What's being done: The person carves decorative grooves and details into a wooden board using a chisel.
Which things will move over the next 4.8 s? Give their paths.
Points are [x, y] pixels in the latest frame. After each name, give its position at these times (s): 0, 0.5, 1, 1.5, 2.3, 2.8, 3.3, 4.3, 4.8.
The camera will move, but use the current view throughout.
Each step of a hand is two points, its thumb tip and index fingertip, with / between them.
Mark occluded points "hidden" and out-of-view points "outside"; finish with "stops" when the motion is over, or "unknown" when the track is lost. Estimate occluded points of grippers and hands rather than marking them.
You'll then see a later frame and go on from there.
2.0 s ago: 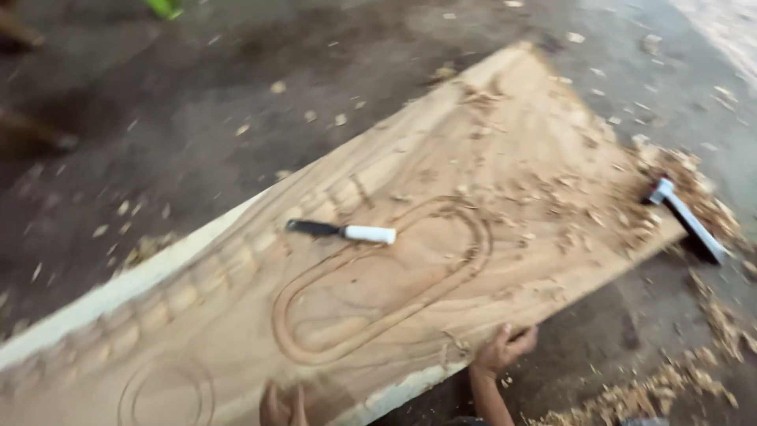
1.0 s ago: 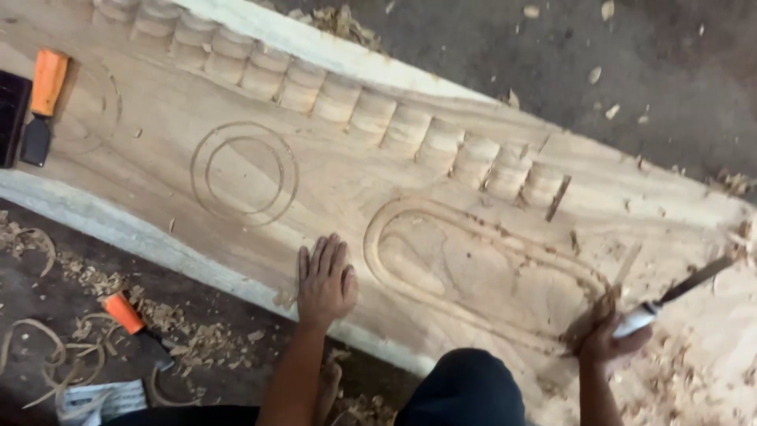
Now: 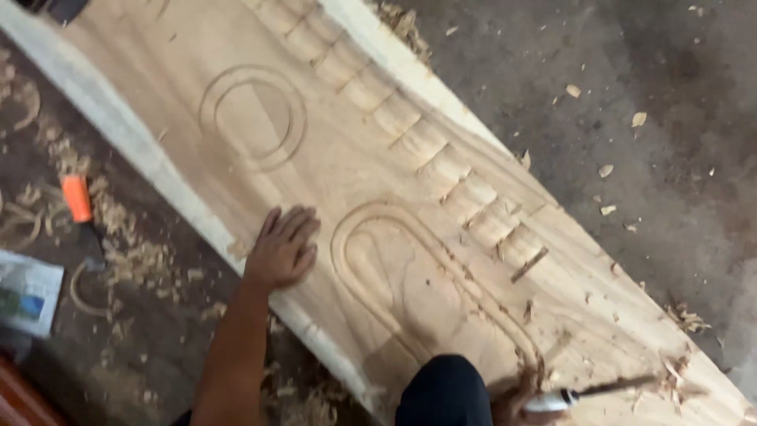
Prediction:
white-handled chisel: [581, 394] [662, 353] [428, 330] [407, 346] [417, 327] [411, 317] [411, 315] [401, 297] [405, 281]
left hand: [313, 244]/[315, 217] [320, 236]/[322, 205] [319, 223]/[320, 199] [367, 291]/[387, 283] [390, 297]/[398, 294] [392, 294]/[406, 298] [389, 289]/[402, 296] [384, 281]/[400, 289] [374, 278]/[391, 284]
right hand: [516, 413]/[534, 411] [647, 404]/[648, 384] [427, 366]/[430, 338] [418, 374]/[401, 360] [429, 356]/[419, 336] [417, 352]/[419, 319] [418, 345]/[420, 314] [444, 339]/[443, 304] [414, 318]/[418, 290]

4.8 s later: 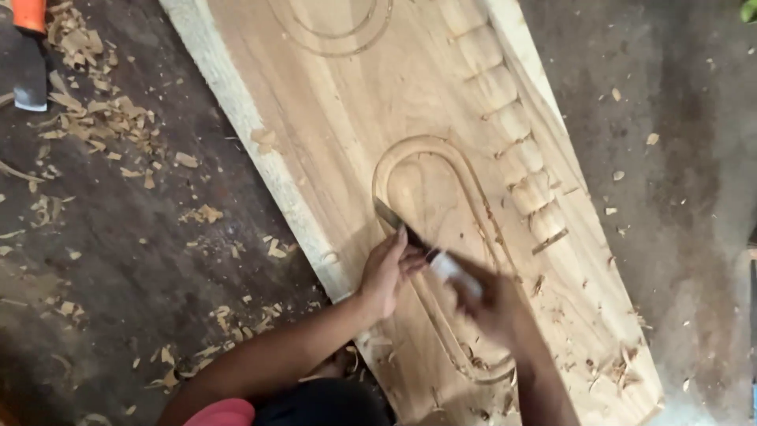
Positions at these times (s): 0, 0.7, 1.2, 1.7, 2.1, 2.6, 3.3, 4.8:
white-handled chisel: [427, 250] [411, 294] [407, 265] [409, 287] [413, 289] [408, 294] [402, 260] [415, 267]
left hand: [401, 237]/[416, 249] [406, 264]/[413, 277] [401, 235]/[410, 250] [403, 261]/[411, 270] [405, 262]/[412, 273] [402, 262]/[406, 279] [395, 229]/[403, 241] [407, 239]/[416, 257]
right hand: [449, 289]/[451, 262] [423, 330]/[423, 301] [416, 307]/[418, 280] [423, 328]/[421, 301] [425, 327]/[422, 301] [421, 331]/[418, 306] [411, 295]/[413, 267] [418, 310]/[426, 279]

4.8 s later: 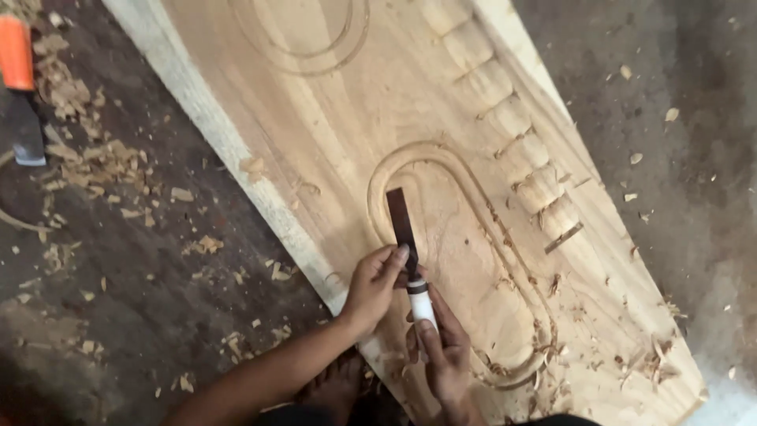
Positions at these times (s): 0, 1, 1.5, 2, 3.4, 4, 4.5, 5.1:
white-handled chisel: [414, 277] [413, 292] [405, 297] [396, 284] [403, 287] [403, 235] [406, 295] [406, 296]
left hand: [400, 250]/[414, 266] [395, 261]/[411, 275] [390, 273]/[406, 282] [385, 259]/[401, 268] [392, 259]/[404, 271] [394, 220]/[402, 232] [394, 272]/[389, 284] [396, 267]/[391, 280]
right hand: [423, 322]/[428, 286] [419, 333]/[427, 299] [415, 338]/[419, 305] [403, 326]/[408, 293] [413, 324]/[413, 289] [408, 288]/[414, 248] [422, 330]/[413, 300] [426, 328]/[413, 299]

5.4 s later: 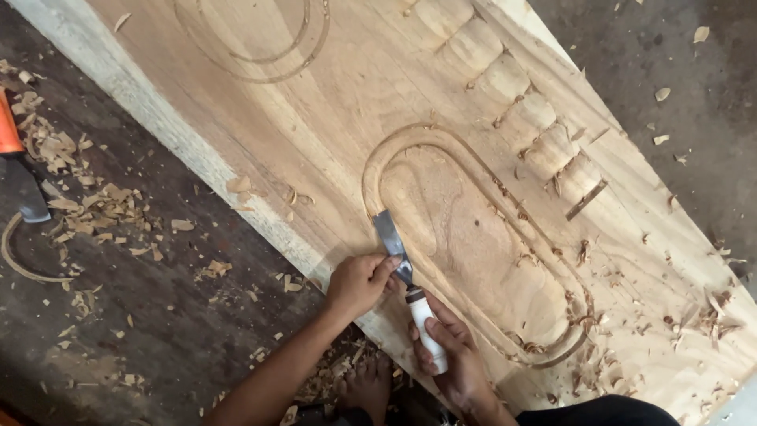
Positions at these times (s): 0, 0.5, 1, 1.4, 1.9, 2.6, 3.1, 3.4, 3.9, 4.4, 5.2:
white-handled chisel: [412, 288] [400, 278] [381, 234] [397, 299] [396, 290] [411, 275] [402, 296] [399, 289] [398, 291] [370, 233] [387, 288]
left hand: [397, 261]/[396, 275] [386, 251]/[392, 259] [351, 216]/[368, 222] [387, 270]/[402, 283] [384, 258]/[399, 272] [376, 258]/[392, 261] [389, 273]/[406, 284] [385, 266]/[403, 274] [383, 264]/[399, 276] [356, 223]/[376, 237] [374, 263]/[390, 266]
right hand: [431, 323]/[421, 292] [416, 313]/[412, 280] [396, 289]/[397, 246] [406, 335]/[408, 295] [405, 325]/[409, 286] [419, 318]/[425, 277] [409, 337]/[413, 296] [408, 329]/[411, 289] [403, 330]/[408, 288] [380, 295]/[395, 251] [389, 333]/[401, 289]

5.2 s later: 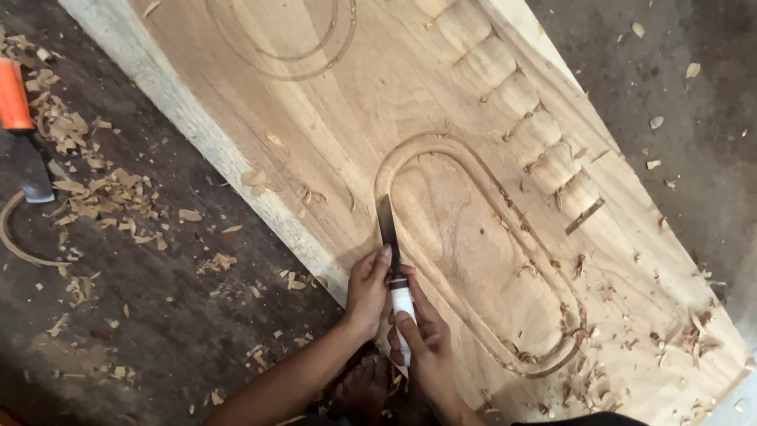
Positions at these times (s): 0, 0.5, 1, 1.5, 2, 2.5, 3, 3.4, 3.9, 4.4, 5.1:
white-handled chisel: [396, 276] [393, 270] [389, 270] [384, 265] [409, 299] [406, 287] [409, 298] [408, 286] [411, 298] [409, 290] [405, 279]
left hand: [384, 251]/[400, 256] [383, 245]/[397, 254] [379, 238]/[391, 254] [375, 228]/[389, 246] [398, 273]/[399, 282] [397, 260]/[398, 276] [398, 263]/[398, 277] [399, 256]/[401, 271] [401, 268]/[394, 281] [401, 255]/[396, 273] [398, 244]/[396, 262]
right hand: [399, 318]/[411, 277] [393, 311]/[407, 269] [403, 343]/[414, 306] [379, 319]/[395, 289] [418, 340]/[420, 300] [417, 324]/[416, 290] [419, 327]/[420, 292] [418, 321]/[419, 287] [424, 327]/[419, 294] [422, 323]/[416, 289] [415, 311]/[414, 277]

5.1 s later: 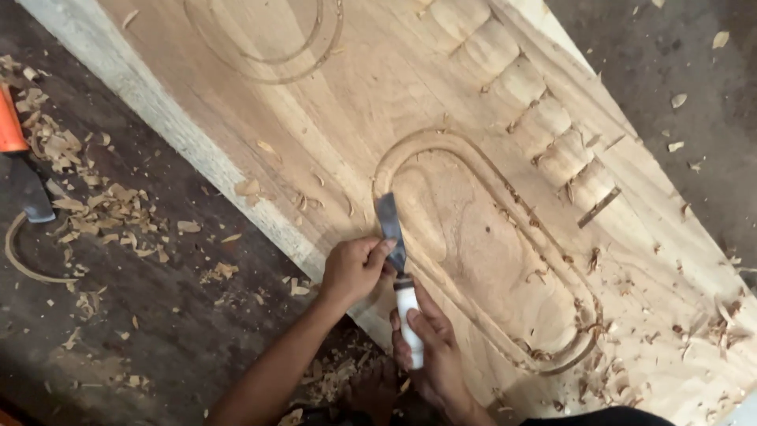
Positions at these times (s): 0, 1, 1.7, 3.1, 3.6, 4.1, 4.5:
white-handled chisel: [401, 277] [394, 293] [392, 266] [382, 291] [383, 266] [384, 278] [380, 279]
left hand: [392, 241]/[391, 258] [384, 256]/[397, 270] [382, 227]/[396, 245] [373, 248]/[391, 261] [376, 227]/[392, 238] [373, 238]/[389, 256] [373, 235]/[386, 249]
right hand: [411, 312]/[410, 274] [399, 330]/[405, 287] [395, 303]/[402, 257] [379, 329]/[398, 280] [380, 305]/[392, 259] [378, 320]/[396, 273] [375, 319]/[392, 274]

